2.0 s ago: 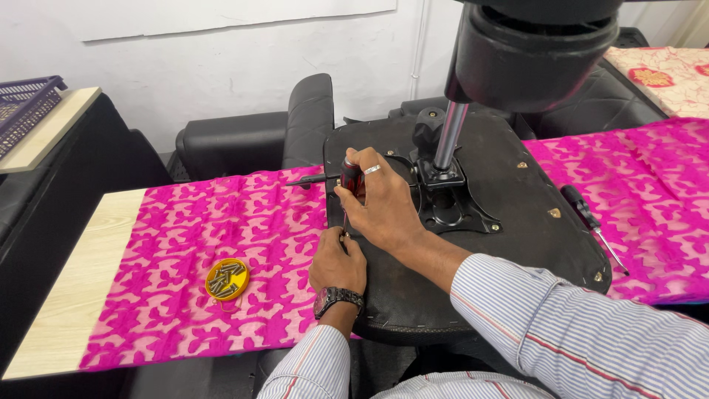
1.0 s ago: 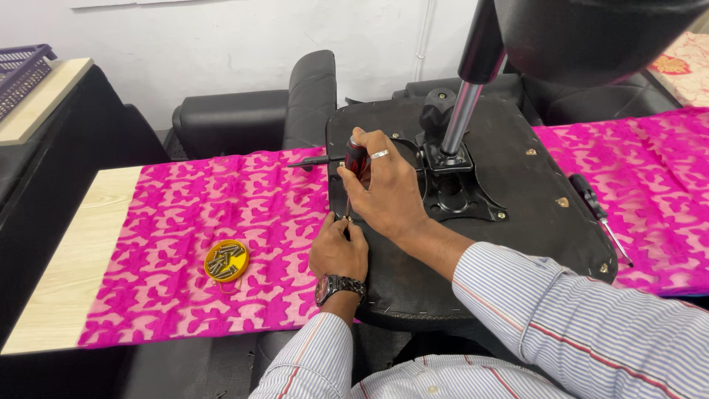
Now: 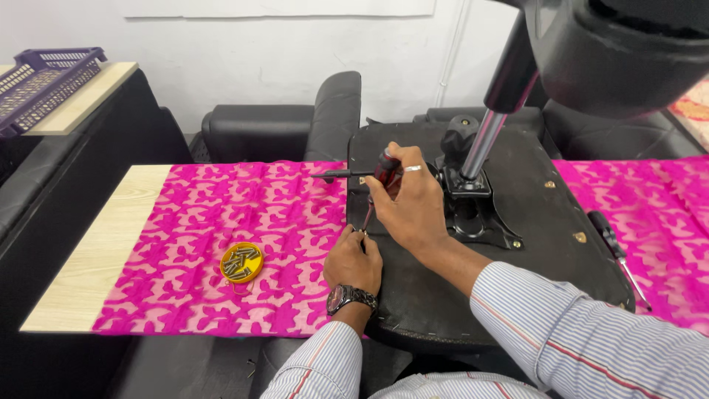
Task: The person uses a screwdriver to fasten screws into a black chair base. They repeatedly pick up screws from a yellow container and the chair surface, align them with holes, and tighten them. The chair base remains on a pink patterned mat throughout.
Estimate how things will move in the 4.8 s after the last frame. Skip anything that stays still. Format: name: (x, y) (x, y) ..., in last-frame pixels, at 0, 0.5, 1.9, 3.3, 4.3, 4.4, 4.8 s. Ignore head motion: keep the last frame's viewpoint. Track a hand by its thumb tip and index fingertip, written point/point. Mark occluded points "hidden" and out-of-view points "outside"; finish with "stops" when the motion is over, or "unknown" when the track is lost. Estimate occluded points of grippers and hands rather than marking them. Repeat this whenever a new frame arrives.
red and black screwdriver: (379, 186) (425, 174) (423, 242) (409, 246) stops
left hand: (366, 237)/(362, 235) (363, 234)/(352, 227) (396, 250)/(386, 255) (247, 267)/(234, 269) stops
right hand: (371, 180)/(392, 151) (433, 155)/(462, 134) (439, 216)/(441, 228) (435, 219)/(439, 233) stops

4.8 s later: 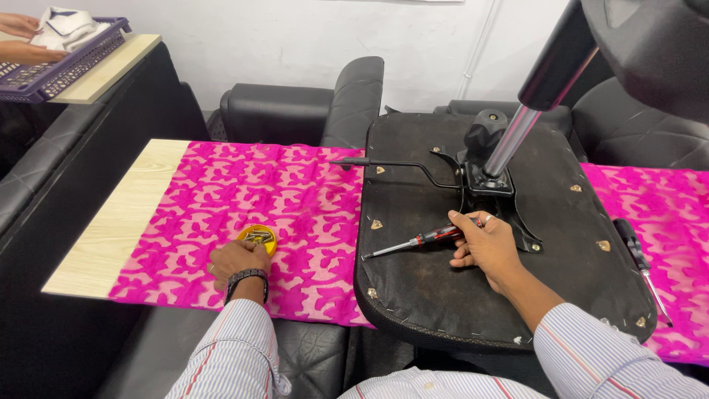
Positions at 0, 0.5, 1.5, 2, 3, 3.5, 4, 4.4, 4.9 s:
red and black screwdriver: (422, 239) (422, 238) (422, 239) (422, 238) (422, 240) (419, 261) (399, 263) (387, 264) (390, 257)
small metal screw: hidden hidden (276, 202) (370, 211) hidden hidden hidden hidden hidden
left hand: (260, 247)/(249, 248) (255, 239)/(241, 239) (278, 206)/(275, 204) (367, 217)/(370, 216) (383, 209)/(387, 237) (406, 216)/(417, 264) (445, 240)/(425, 267) (414, 233)/(400, 251) (416, 228)/(402, 242)
right hand: (452, 213)/(454, 227) (452, 213)/(454, 227) (452, 213)/(454, 227) (452, 214)/(454, 227) (457, 209)/(454, 233) (438, 211)/(449, 239) (423, 203)/(421, 234) (431, 212)/(433, 231) (430, 228)/(433, 240)

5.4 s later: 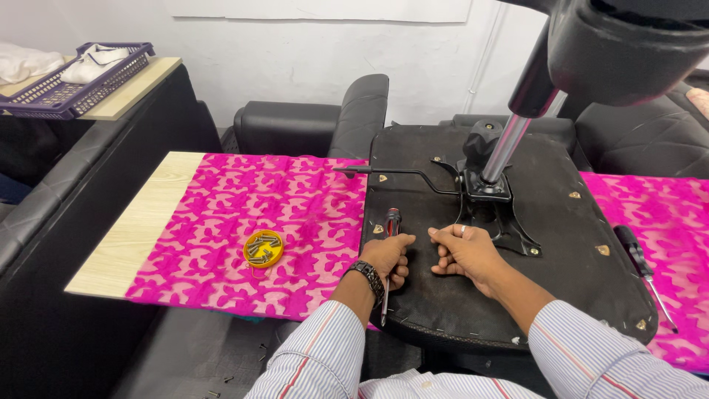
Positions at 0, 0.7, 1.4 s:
right hand: (432, 231)/(433, 244) (499, 190)/(529, 189) (481, 144)/(509, 142)

